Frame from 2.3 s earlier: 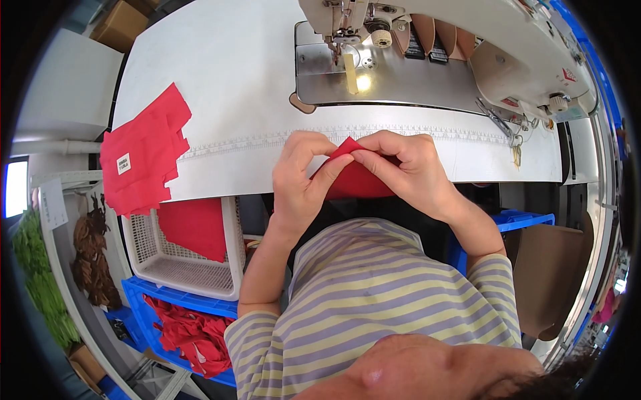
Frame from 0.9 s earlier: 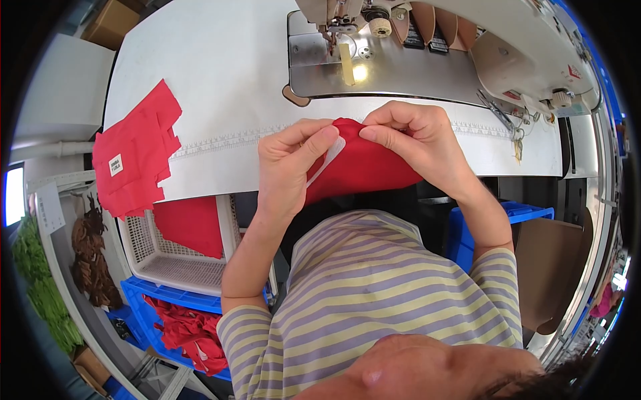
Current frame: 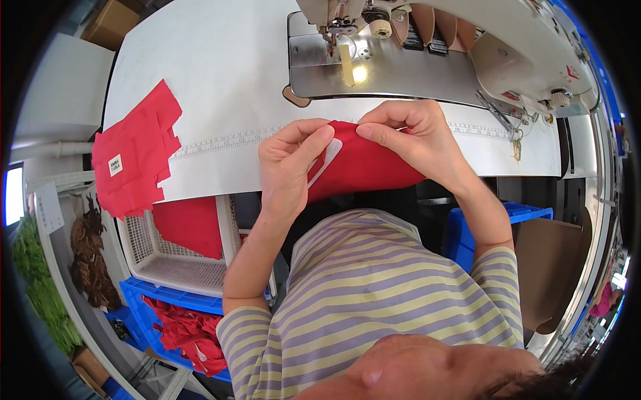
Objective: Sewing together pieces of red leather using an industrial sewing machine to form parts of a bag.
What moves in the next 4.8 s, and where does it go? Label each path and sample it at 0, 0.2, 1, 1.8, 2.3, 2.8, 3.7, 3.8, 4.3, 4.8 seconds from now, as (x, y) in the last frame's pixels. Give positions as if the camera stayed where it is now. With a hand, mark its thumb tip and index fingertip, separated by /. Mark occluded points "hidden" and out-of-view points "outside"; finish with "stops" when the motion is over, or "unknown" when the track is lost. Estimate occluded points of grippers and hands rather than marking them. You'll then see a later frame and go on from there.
red bag panel with white strip: (361, 166) (320, 180) (278, 112) (276, 98) (275, 94) (271, 95) (246, 85) (246, 81) (242, 76) (265, 80)
left hand: (325, 131)/(330, 121) (288, 141)/(294, 137) (327, 60)/(323, 56) (323, 50)/(319, 44) (324, 48)/(322, 41) (323, 53)/(318, 42) (319, 70)/(326, 59) (319, 67)/(326, 56) (315, 60)/(320, 52) (392, 78)/(397, 81)
right hand: (363, 127)/(361, 133) (319, 152)/(311, 140) (348, 87)/(345, 78) (347, 78)/(349, 75) (347, 76)/(347, 72) (344, 101)/(338, 87) (348, 98)/(346, 87) (348, 94)/(346, 84) (404, 81)/(401, 73) (425, 62)/(423, 53)

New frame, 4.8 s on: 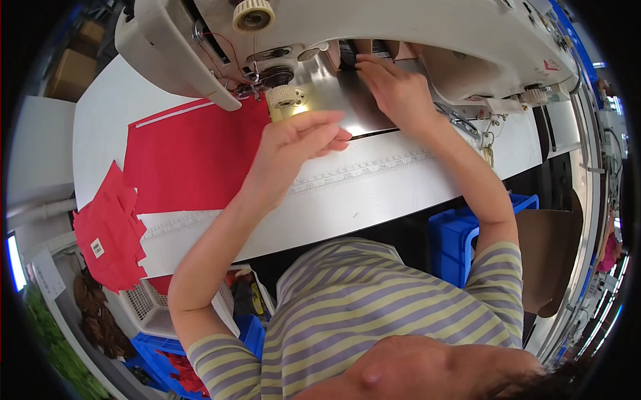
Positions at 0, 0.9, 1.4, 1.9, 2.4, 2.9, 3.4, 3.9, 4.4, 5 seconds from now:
red bag panel with white strip: (200, 155) (200, 155) (200, 155) (200, 155) (200, 155) (200, 155) (194, 158) (210, 178) (211, 170) (209, 171)
black printed care label: hidden (337, 129) (332, 124) (318, 161) (323, 155) (301, 229) (297, 230) (252, 132) (247, 126) (247, 127)
black printed care label: hidden (358, 85) (340, 148) (318, 161) (323, 155) (301, 229) (297, 230) (252, 132) (247, 126) (247, 127)
left hand: (326, 122)/(336, 118) (336, 103)/(358, 105) (338, 115)/(362, 116) (298, 176)/(300, 167) (300, 173)/(297, 157) (290, 232)/(287, 228) (284, 231)/(284, 226) (246, 125)/(246, 129) (243, 117)/(241, 121) (243, 117)/(238, 124)
right hand: (366, 83)/(363, 74) (384, 101)/(388, 98) (363, 174)/(361, 165) (347, 163)/(348, 154) (350, 162)/(351, 154) (307, 175)/(296, 160) (268, 145)/(263, 137) (288, 172)/(274, 156) (291, 174)/(276, 157) (305, 131)/(286, 118)

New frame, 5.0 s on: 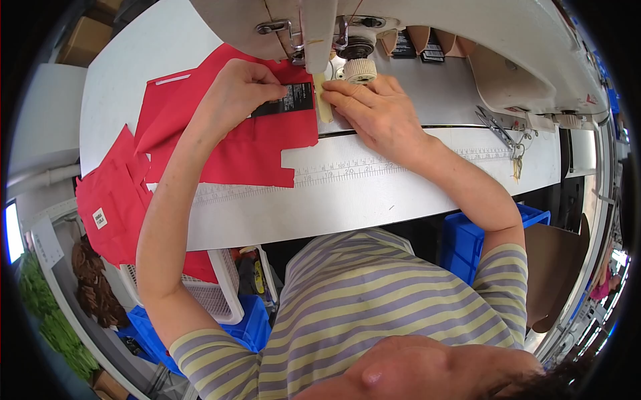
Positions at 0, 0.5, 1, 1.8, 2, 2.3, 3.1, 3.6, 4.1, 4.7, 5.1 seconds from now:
red bag panel with white strip: (238, 142) (238, 142) (224, 136) (225, 106) (217, 119) (219, 117) (203, 98) (197, 84) (246, 133) (272, 185) (272, 182)
left hand: (282, 88)/(275, 95) (283, 87)/(275, 93) (243, 53)/(242, 40) (276, 145)/(288, 137) (278, 145)/(290, 137) (278, 148)/(295, 136) (282, 107)/(295, 96) (275, 82)/(293, 71) (230, 165)/(226, 141) (296, 137)/(296, 120) (293, 116)/(299, 98)
right hand: (349, 112)/(332, 96) (338, 116)/(319, 100) (333, 117)/(318, 103) (338, 117)/(321, 100) (338, 117)/(322, 101) (337, 116)/(320, 102) (340, 107)/(318, 99) (345, 100)/(327, 83) (338, 111)/(331, 96) (331, 139)/(324, 123) (324, 123)/(318, 104)

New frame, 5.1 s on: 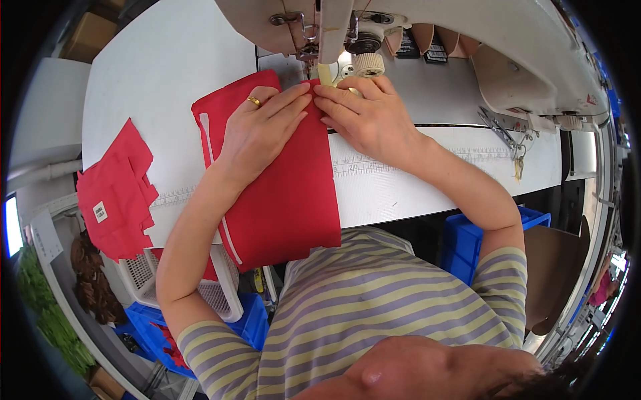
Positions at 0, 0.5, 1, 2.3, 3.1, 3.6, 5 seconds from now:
red bag panel with white strip: (275, 178) (276, 170) (275, 167) (268, 143) (258, 79) (240, 55) (241, 161)
left hand: (298, 114)/(304, 96) (300, 98)/(301, 75) (298, 224)/(303, 214) (310, 221)/(322, 205) (293, 131)/(305, 116) (294, 107)/(307, 90) (286, 124)/(284, 105)
right hand: (328, 121)/(322, 102) (330, 103)/(324, 88) (346, 250)/(337, 236) (352, 221)/(346, 215) (339, 138)/(335, 130) (340, 105)/(323, 94) (323, 159)/(321, 136)

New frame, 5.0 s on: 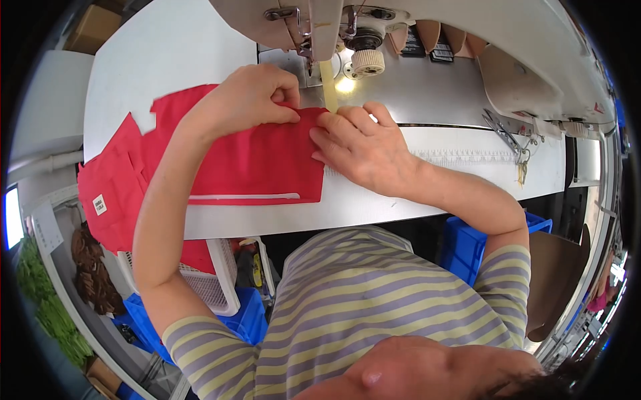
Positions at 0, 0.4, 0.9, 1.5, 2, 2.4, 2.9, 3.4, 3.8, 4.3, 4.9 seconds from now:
red bag panel with white strip: (240, 155) (246, 149) (216, 137) (246, 119) (228, 109) (225, 108) (229, 110) (219, 118) (222, 117) (230, 109) (210, 88)
left hand: (287, 119)/(286, 100) (307, 95)/(302, 96) (303, 87)/(295, 84) (301, 62)/(298, 46) (291, 138)/(288, 127) (284, 134)/(284, 123) (294, 147)/(303, 139) (295, 144)/(302, 134) (298, 152)/(308, 144) (297, 145)/(310, 134) (302, 97)/(309, 88)
right hand: (323, 155)/(321, 131) (329, 140)/(328, 118) (327, 126)/(326, 102) (325, 104)/(326, 87) (344, 136)/(335, 107) (322, 121)/(304, 116) (314, 142)/(312, 153) (321, 127)/(314, 150) (328, 150)/(327, 160) (346, 102)/(327, 84) (348, 100)/(330, 83)

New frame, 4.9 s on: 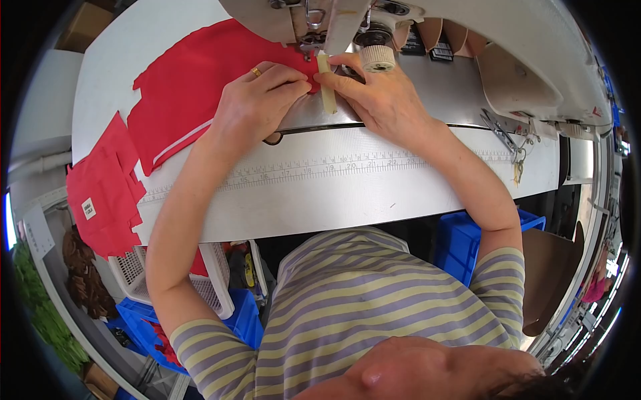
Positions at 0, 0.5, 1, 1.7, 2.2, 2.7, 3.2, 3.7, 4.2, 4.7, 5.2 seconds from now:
red bag panel with white strip: (200, 85) (196, 73) (195, 69) (188, 64) (168, 57) (229, 201) (254, 193) (258, 194) (286, 193) (284, 190) (278, 213)
left hand: (296, 94)/(304, 84) (291, 83)/(302, 70) (285, 74)/(300, 62) (283, 70)/(298, 61) (234, 40)/(217, 14) (300, 217)/(253, 167) (324, 225)/(279, 155) (325, 213)/(303, 183) (313, 192)/(298, 186) (291, 166)/(285, 158) (279, 167)/(275, 161)
right hand: (345, 97)/(326, 79) (344, 90)/(328, 74) (341, 81)/(334, 67) (337, 79)/(333, 66) (337, 86)/(335, 72) (311, 167)/(310, 158) (315, 181)/(299, 163) (333, 189)/(335, 195) (348, 170)/(340, 169) (352, 183)/(362, 167) (330, 206)/(348, 196)

